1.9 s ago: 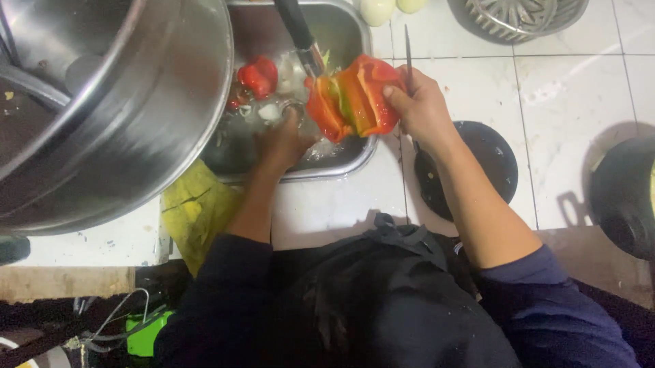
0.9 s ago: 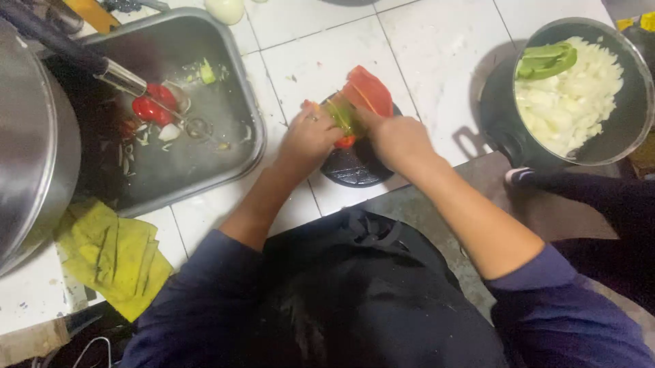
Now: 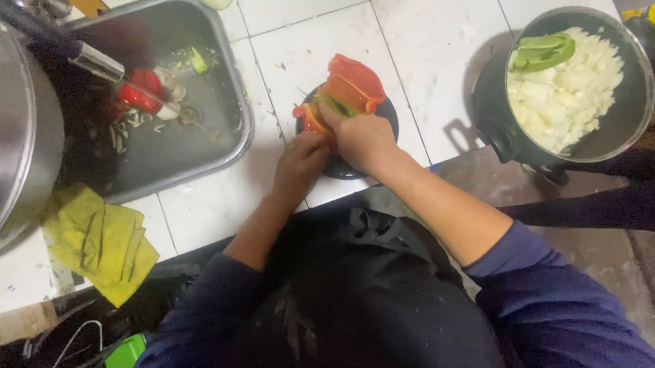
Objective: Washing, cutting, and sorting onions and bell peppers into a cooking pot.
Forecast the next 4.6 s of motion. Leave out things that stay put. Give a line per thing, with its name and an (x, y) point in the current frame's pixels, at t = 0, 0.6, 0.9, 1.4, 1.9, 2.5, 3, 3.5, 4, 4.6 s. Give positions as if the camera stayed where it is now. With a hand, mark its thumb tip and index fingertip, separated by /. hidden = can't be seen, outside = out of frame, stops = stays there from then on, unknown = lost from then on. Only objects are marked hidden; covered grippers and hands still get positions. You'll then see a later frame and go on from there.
blue-handled knife: (313, 99) (425, 139) (380, 60) (382, 78) (356, 113) (382, 145) (426, 134) (418, 77) (357, 82) (345, 86)
large red and green bell pepper, cut open: (343, 99) (345, 109) (348, 107) (354, 108) (351, 106) (365, 115) (381, 122) (353, 122) (353, 122) (342, 120)
left hand: (327, 155)/(327, 150) (332, 156)/(333, 153) (333, 159)/(336, 155) (348, 155)/(347, 134) (358, 145)/(356, 136) (355, 139)/(352, 134) (343, 153)/(344, 130) (344, 170)/(359, 144) (343, 171)/(349, 148) (341, 175)/(346, 150)
right hand: (344, 135)/(324, 107) (422, 174)/(405, 145) (382, 91)/(398, 83) (384, 113)/(397, 109) (387, 144)/(377, 107) (420, 164)/(394, 145) (426, 148)/(433, 139) (389, 86)/(398, 80) (370, 120)/(384, 108) (349, 130)/(375, 99)

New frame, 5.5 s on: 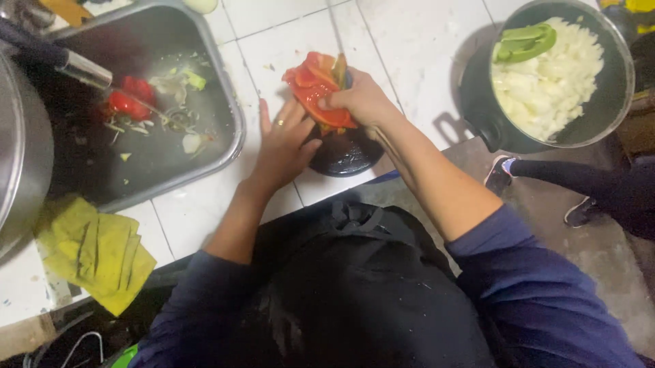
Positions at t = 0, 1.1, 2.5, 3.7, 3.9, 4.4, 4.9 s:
blue-handled knife: (341, 53) hidden (322, 137) (166, 106) (164, 108) (200, 130) (232, 150)
large red and green bell pepper, cut open: (319, 92) (504, 60) (504, 60) hidden hidden hidden hidden
small orange-red pepper: (82, 118) (82, 118) hidden (154, 139) (158, 135) (149, 116) (133, 127)
left hand: (318, 148)/(321, 117) (156, 145)/(126, 125) (199, 117)/(181, 108) (131, 126)/(171, 114) (126, 124)/(169, 113) (146, 123)/(157, 100) (138, 122)/(137, 103)
right hand: (327, 106)/(323, 83) (481, 83)/(493, 53) (337, 155)/(338, 150) (181, 161)/(207, 118) (181, 157)/(209, 121) (168, 134)/(208, 128) (181, 101)/(212, 142)

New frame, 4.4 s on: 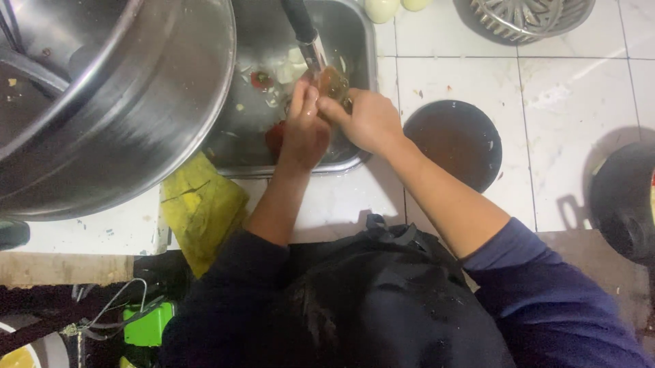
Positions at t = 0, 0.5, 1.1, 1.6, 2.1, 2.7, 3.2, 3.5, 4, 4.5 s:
blue-handled knife: (345, 113) (360, 141) (337, 67) (329, 76) (337, 86) hidden hidden hidden (323, 88) (314, 91)
small orange-red pepper: (330, 84) (304, 87) (321, 96) (329, 103) (329, 97) (327, 87) (323, 96) (308, 93) (313, 106) (303, 92)
left hand: (309, 89)/(325, 72) (302, 85)/(301, 67) (316, 96)/(315, 75) (297, 86)/(331, 87) (319, 92)/(331, 83) (309, 91)/(330, 71) (297, 87)/(324, 74) (305, 88)/(320, 79) (322, 104)/(327, 93) (331, 104)/(326, 103)
right hand: (322, 105)/(346, 113) (340, 81)/(345, 127) (326, 102)/(346, 96) (340, 112)/(363, 92) (328, 120)/(361, 97) (315, 116)/(338, 100) (325, 107)/(330, 131) (333, 105)/(343, 137) (335, 122)/(352, 95) (327, 112)/(344, 118)

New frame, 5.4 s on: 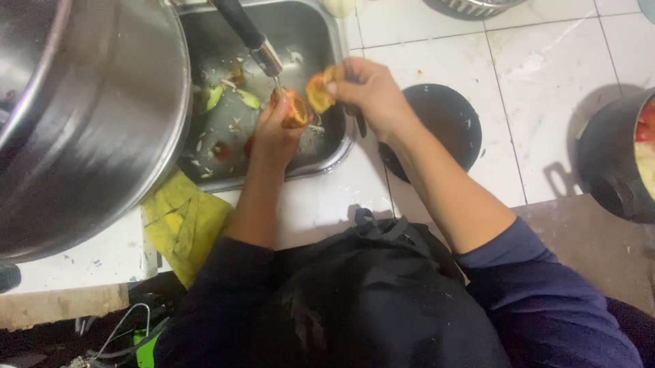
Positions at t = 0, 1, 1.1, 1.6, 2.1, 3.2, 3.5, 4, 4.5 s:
blue-handled knife: (359, 118) hidden hidden hidden hidden hidden hidden (430, 25) (459, 48)
small orange-red pepper: (294, 108) (295, 111) (296, 114) (317, 113) (290, 119) (397, 26) (452, 17) (430, 55) (430, 64)
fluted metal mold: (473, 6) (473, 6) (473, 6) (473, 6) outside (419, 27) stops
orange pepper half: (323, 89) hidden hidden hidden hidden outside stops
left hand: (291, 101)/(294, 92) (292, 111)/(289, 105) (295, 112)/(294, 105) (316, 119)/(318, 120) (290, 120)/(293, 110) (391, 29)/(389, 17) (445, 17)/(438, 1) (420, 54)/(406, 30) (412, 66)/(402, 45)
right hand: (329, 87)/(328, 81) (598, 94)/(601, 78) (435, 108)/(440, 96) (318, 121)/(326, 108) (436, 47)/(437, 46) (395, 51)/(408, 6) (451, 33)/(456, 14) (446, 52)/(443, 53) (442, 69)/(443, 69)

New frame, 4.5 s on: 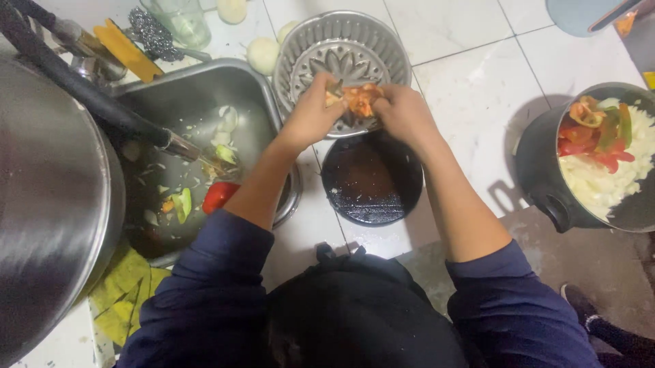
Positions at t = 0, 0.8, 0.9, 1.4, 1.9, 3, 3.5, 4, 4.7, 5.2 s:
blue-handled knife: (385, 81) (442, 117) (436, 117) (421, 133) (433, 139) (406, 150) (408, 151) (403, 156) (397, 152) (394, 155)
small orange-red pepper: (362, 99) (413, 124) (409, 122) (396, 138) (405, 142) (385, 160) (387, 162) (380, 164) (377, 164) (374, 168)
orange pepper core with stem: (333, 96) (295, 75) stops
pale green and white vegetable scraps: (224, 153) hidden hidden hidden (264, 129) (349, 60) stops
left hand: (346, 104)/(333, 84) (238, 175)/(237, 172) (202, 156)/(205, 163) (265, 205)/(267, 189) (265, 136)/(260, 128) (158, 162)/(153, 165) (286, 184)/(269, 188) (279, 142)/(279, 140) (137, 171)/(117, 168) (218, 144)/(203, 145)
right hand: (373, 103)/(376, 100) (417, 118)/(409, 124) (417, 125)/(408, 122) (406, 144)/(394, 137) (415, 146)/(404, 138) (396, 164)/(392, 166) (395, 162)/(394, 171) (391, 166)/(389, 170) (387, 168)/(385, 171) (382, 171)/(380, 171)

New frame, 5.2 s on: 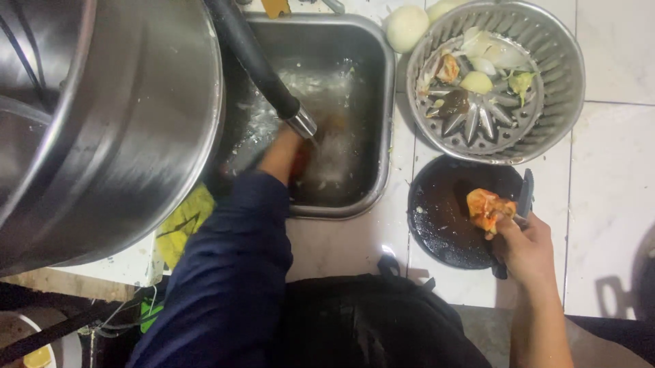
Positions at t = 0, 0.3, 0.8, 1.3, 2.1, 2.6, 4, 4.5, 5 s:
blue-handled knife: (523, 206) (537, 219) (528, 222) (526, 214) (515, 212) (540, 218) (523, 146) (537, 154) hidden
small orange-red pepper: (489, 210) (503, 221) (493, 221) (491, 214) (481, 211) (495, 213) (463, 126) (480, 136) outside
whole red pepper: (300, 162) (300, 162) (300, 162) (300, 162) (323, 160) (328, 156) hidden (293, 158) (293, 147)
left hand: (320, 105)/(303, 99) (363, 174)/(356, 154) (378, 172)/(373, 176) (367, 157)/(364, 123) (328, 159)/(311, 137) (329, 145)/(316, 126) (336, 156)/(334, 156) (349, 152)/(344, 149) (302, 140)/(285, 122)
right hand: (500, 218)/(494, 215) (513, 229)/(506, 223) (510, 229)/(503, 228) (505, 222)/(500, 218) (495, 219)/(489, 217) (508, 222)/(508, 217) (494, 133)/(492, 151) (514, 135)/(500, 149) outside

